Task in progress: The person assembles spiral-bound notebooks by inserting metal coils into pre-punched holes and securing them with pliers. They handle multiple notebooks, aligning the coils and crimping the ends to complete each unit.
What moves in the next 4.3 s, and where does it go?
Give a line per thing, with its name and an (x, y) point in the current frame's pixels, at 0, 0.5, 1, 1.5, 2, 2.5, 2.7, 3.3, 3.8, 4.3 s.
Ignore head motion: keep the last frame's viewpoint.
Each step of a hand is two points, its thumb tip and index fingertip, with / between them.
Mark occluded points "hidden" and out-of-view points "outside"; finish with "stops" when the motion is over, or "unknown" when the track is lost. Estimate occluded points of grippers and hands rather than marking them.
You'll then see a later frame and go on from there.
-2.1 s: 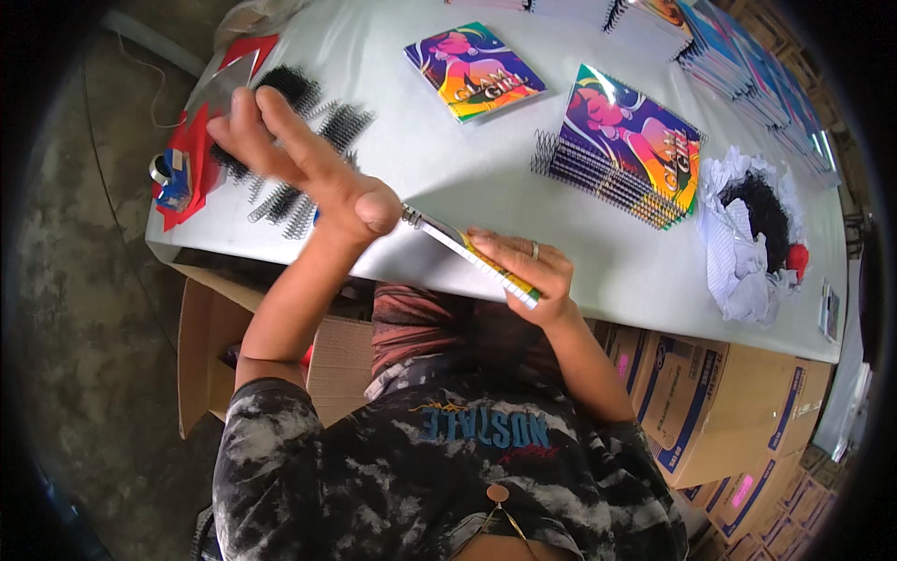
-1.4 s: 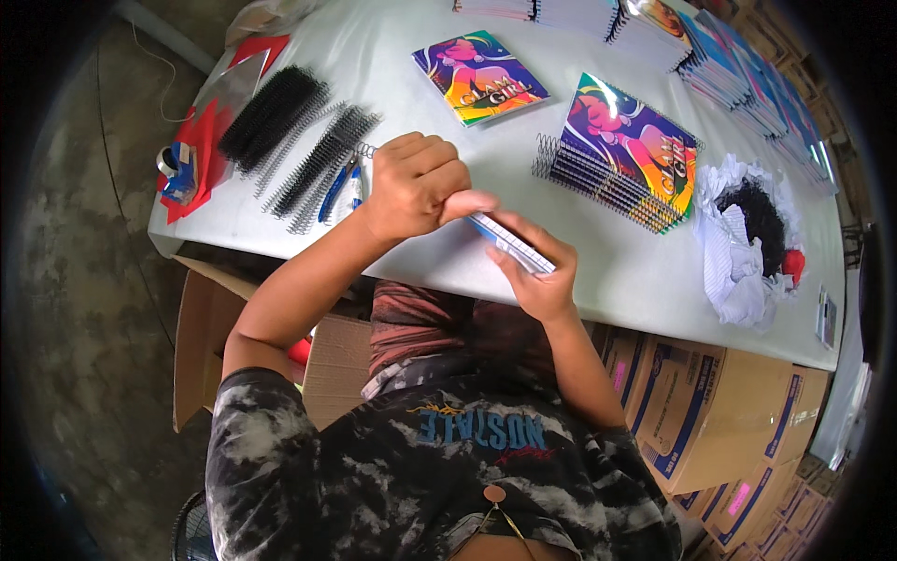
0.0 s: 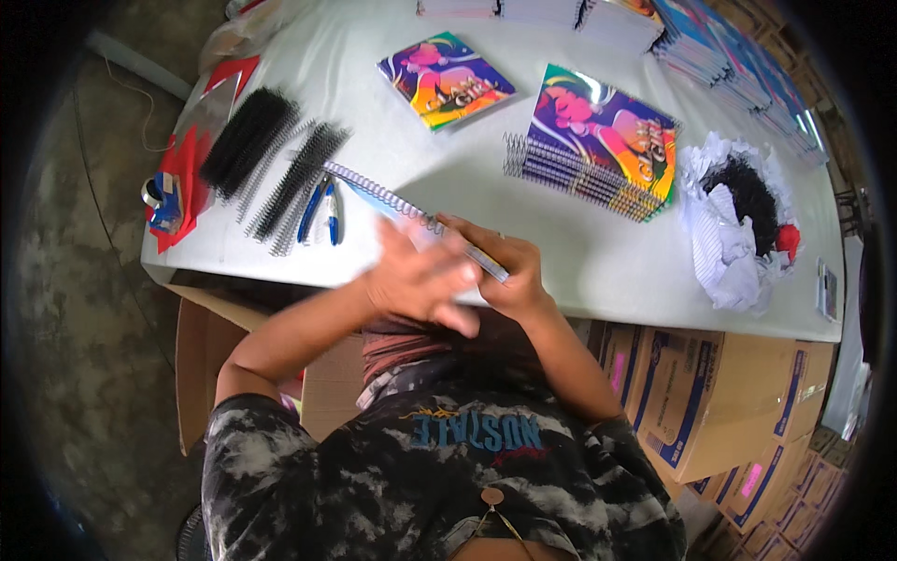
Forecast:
Glam Girl notebook: (406, 219) (408, 246) (430, 225) (389, 210) (406, 190) (478, 291) (482, 286) (497, 287) (499, 296) (638, 170)
black spiral coil: (385, 196) (375, 234) (412, 181) (384, 197) (405, 177) (518, 255) (529, 251) (545, 263) (555, 271) (675, 249)
left hand: (464, 306)/(468, 259) (464, 149)/(444, 80) (453, 31)/outside (465, 316)/(448, 197) (482, 316)/(415, 207) (446, 228)/(447, 220) (453, 217)/(456, 210) (477, 234)/(484, 223) (480, 246)/(484, 235) (534, 138)/(470, 66)
right hand: (463, 259)/(452, 217) (428, 271)/(414, 246) (467, 234)/(462, 199) (453, 266)/(444, 221) (435, 296)/(435, 216) (464, 227)/(470, 197) (473, 229)/(482, 215) (498, 238)/(503, 230) (499, 263)/(504, 239) (737, 184)/(735, 163)

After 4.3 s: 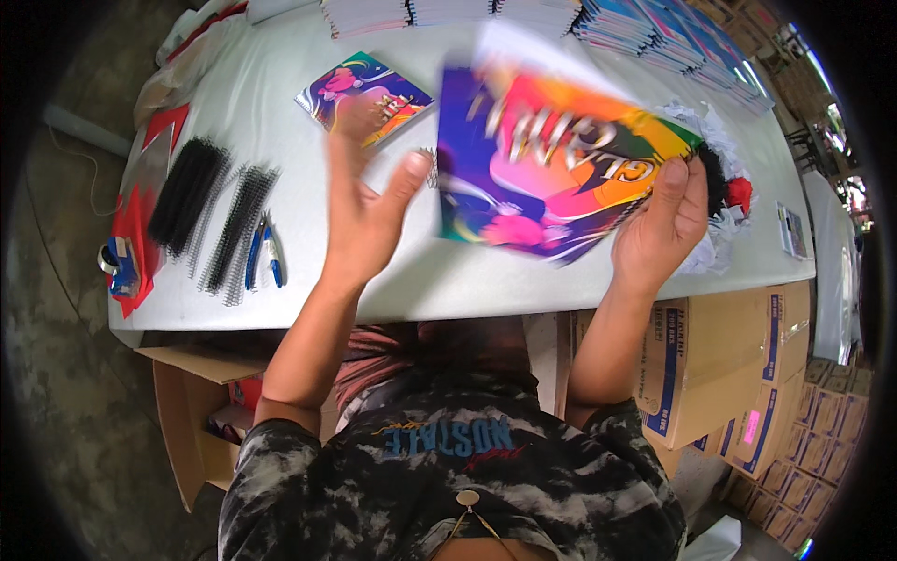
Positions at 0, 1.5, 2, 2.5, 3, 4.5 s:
Glam Girl notebook: (554, 161) (528, 108) stops
Glam Girl notebook: (364, 97) (355, 94) (340, 219) (405, 230) (386, 227) (383, 239)
black spiral coil: (603, 236) (538, 70) stops
black spiral coil: hidden hidden hidden hidden (201, 226) (259, 206)
left hand: (432, 155)/(365, 94) (372, 137)/(367, 124) (278, 251)/(223, 213) (350, 248)/(348, 225) (213, 195)/(210, 196) (304, 221)/(297, 163)
right hand: (661, 153)/(657, 132) (584, 162)/(597, 158) (410, 236)/(399, 218) (442, 241)/(446, 223) (450, 226)/(444, 198) (448, 241)/(430, 219)

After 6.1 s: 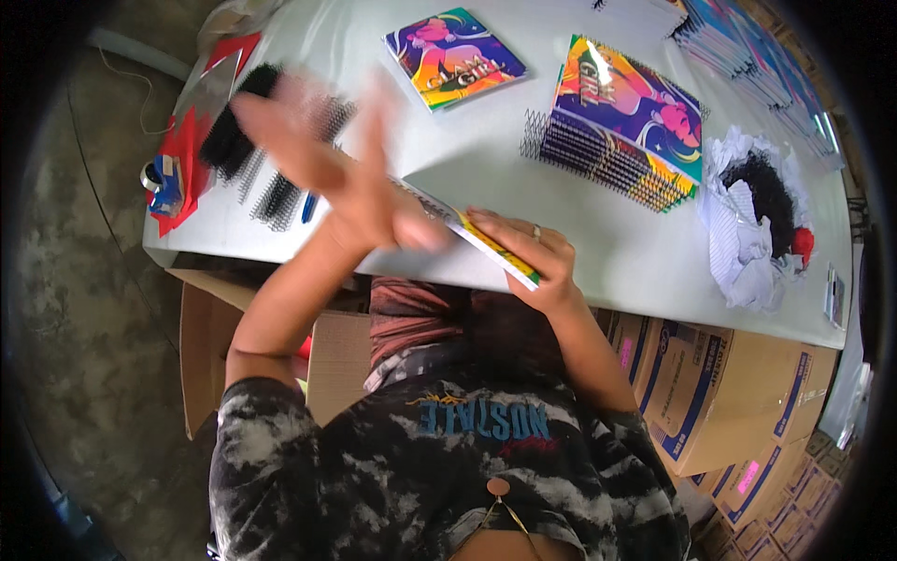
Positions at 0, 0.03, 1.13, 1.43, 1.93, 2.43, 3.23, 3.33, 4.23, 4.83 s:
Glam Girl notebook: (451, 222) (453, 226) (433, 145) (421, 231) (439, 210) (641, 106) (633, 103) stops
Glam Girl notebook: (454, 58) (454, 58) (454, 58) (454, 58) (454, 58) (454, 58) (429, 207) (468, 180) (494, 180) (501, 176)
black spiral coil: (378, 175) (422, 211) (431, 148) (482, 190) (506, 190) (629, 148) (614, 141) stops
black spiral coil: hidden hidden hidden hidden hidden hidden hidden hidden (268, 131) (336, 152)
left hand: (481, 285)/(459, 182) (484, 276)/(455, 168) (506, 273)/(428, 177) (373, 186)/(375, 177) (422, 169)/(420, 148) (575, 94)/(550, 71) (408, 243)/(409, 197) (359, 176)/(324, 115) (290, 98)/(285, 101) (372, 118)/(375, 161)
right hand: (494, 242)/(483, 214) (490, 242)/(476, 218) (468, 253)/(458, 168) (407, 188)/(406, 164) (445, 166)/(461, 149) (691, 161)/(712, 160) (486, 241)/(473, 216) (526, 209)/(522, 199) (545, 197)/(546, 165) (545, 196)/(541, 171)

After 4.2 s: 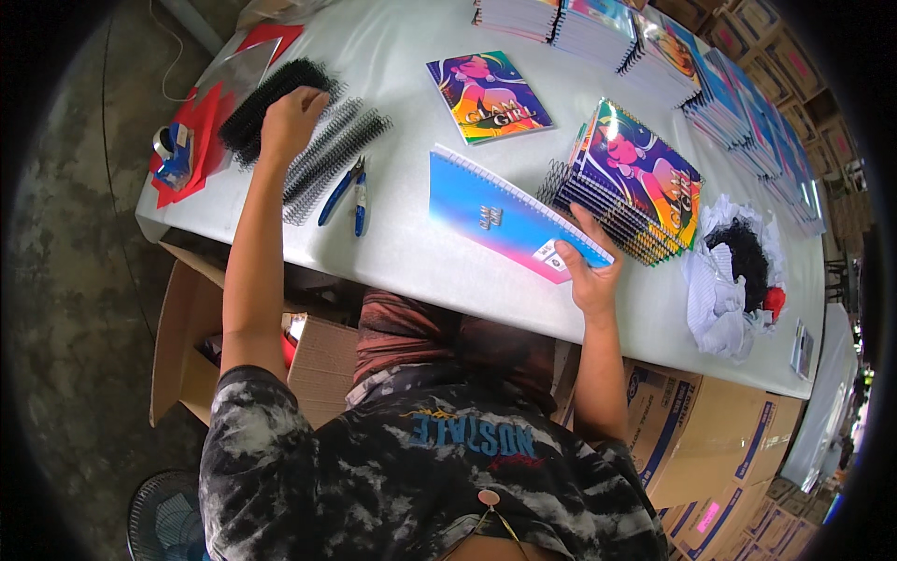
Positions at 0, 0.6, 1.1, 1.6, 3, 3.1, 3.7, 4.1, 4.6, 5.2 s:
Glam Girl notebook: (512, 217) (518, 215) (511, 222) (505, 229) (483, 256) (472, 260) (479, 258) (446, 209) (524, 196) (516, 275)
black spiral coil: (301, 123) (378, 161) (375, 140) (386, 155) (428, 209) (432, 229) (445, 232) (449, 195) (538, 185) (558, 235)
left hand: (333, 97)/(324, 99) (421, 137)/(411, 178) (419, 155)/(418, 150) (424, 177)/(432, 147) (467, 326)/(468, 265) (471, 313)/(464, 235) (482, 346)/(500, 257) (507, 309)/(513, 223) (514, 307)/(486, 208) (499, 208)/(507, 197)
right hand: (560, 239)/(566, 212) (558, 239)/(559, 216) (554, 244)/(554, 223) (546, 248)/(546, 227) (523, 278)/(512, 258) (512, 281)/(501, 260) (497, 274)/(496, 243) (486, 279)/(492, 234) (484, 305)/(505, 209) (520, 231)/(540, 219)

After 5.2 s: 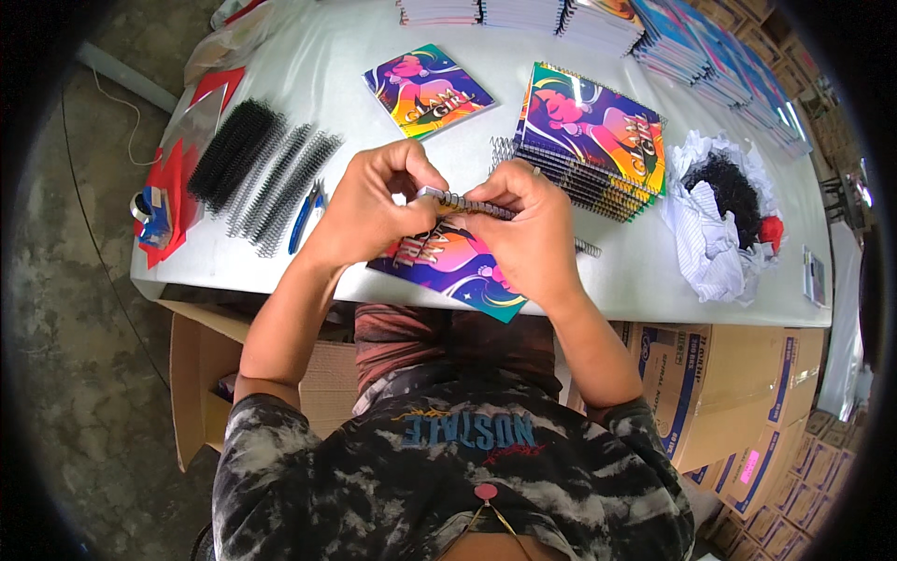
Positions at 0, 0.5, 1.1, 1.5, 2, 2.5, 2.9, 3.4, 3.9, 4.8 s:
Glam Girl notebook: (462, 264) (611, 90) (596, 124) (588, 118) stops
Glam Girl notebook: (428, 91) (428, 91) (428, 91) (432, 83) (407, 223) (457, 205) (452, 204) (456, 195) (457, 195) (435, 215)
black spiral coil: (498, 213) (565, 140) (613, 89) (605, 83) stops
black spiral coil: hidden hidden hidden hidden hidden hidden (281, 178) (307, 161) (322, 181) (312, 186)
left hand: (433, 201)/(437, 189) (535, 40)/(506, 23) (514, 95)/(505, 120) (439, 126)/(438, 101) (369, 225)/(327, 155) (354, 189)/(353, 174) (308, 164)/(296, 163) (325, 149)/(325, 141) (348, 162)/(347, 178) (343, 182)/(344, 152)
right hand: (461, 218)/(478, 202) (736, 201)/(715, 160) (646, 162)/(652, 166) (655, 172)/(671, 171) (465, 258)/(459, 232) (506, 236)/(506, 211) (504, 222)/(496, 194) (506, 203)/(502, 177) (510, 207)/(506, 181) (486, 226)/(475, 204)

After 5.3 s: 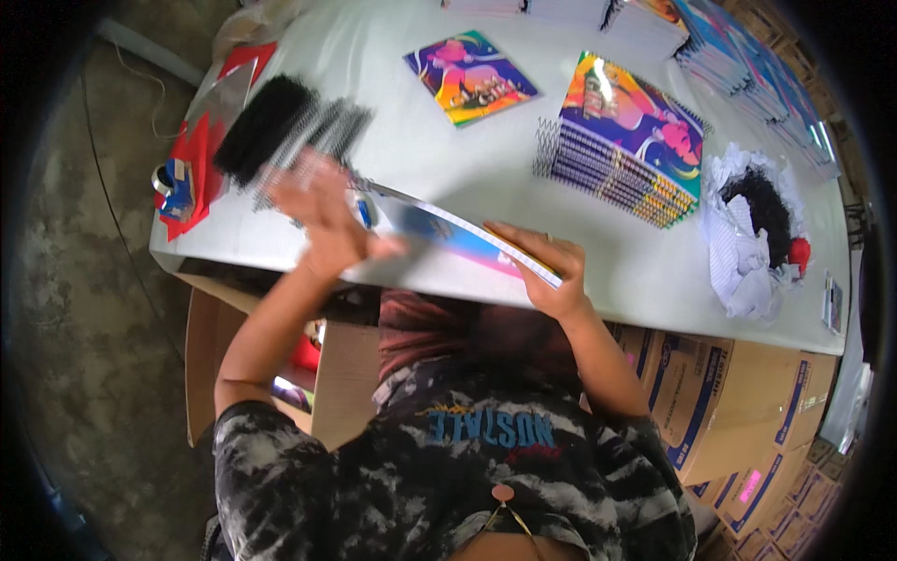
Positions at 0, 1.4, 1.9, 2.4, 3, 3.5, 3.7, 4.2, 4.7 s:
Glam Girl notebook: (460, 236) (466, 231) (459, 250) (457, 203) (480, 267) (552, 211) (657, 79) (637, 116) (637, 116)
Glam Girl notebook: (471, 77) (471, 77) (471, 77) (471, 77) (471, 77) (471, 77) (471, 77) (473, 76) (466, 195)
black spiral coil: (336, 180) (414, 190) (442, 240) (444, 190) (544, 219) (612, 157) (637, 133) (620, 145) (620, 145)
left hand: (407, 242)/(321, 171) (478, 286)/(443, 195) (498, 317)/(478, 224) (500, 319)/(502, 256) (474, 200)/(482, 188) (510, 141)/(464, 60) (570, 57)/(529, 27) (480, 61)/(467, 47) (463, 222)/(461, 177)
right hand: (510, 249)/(499, 224) (510, 257)/(497, 224) (483, 267)/(468, 237) (479, 249)/(485, 200) (494, 214)/(492, 204) (605, 177)/(641, 156) (725, 168)/(742, 160) (673, 199)/(708, 199) (466, 317)/(460, 271)

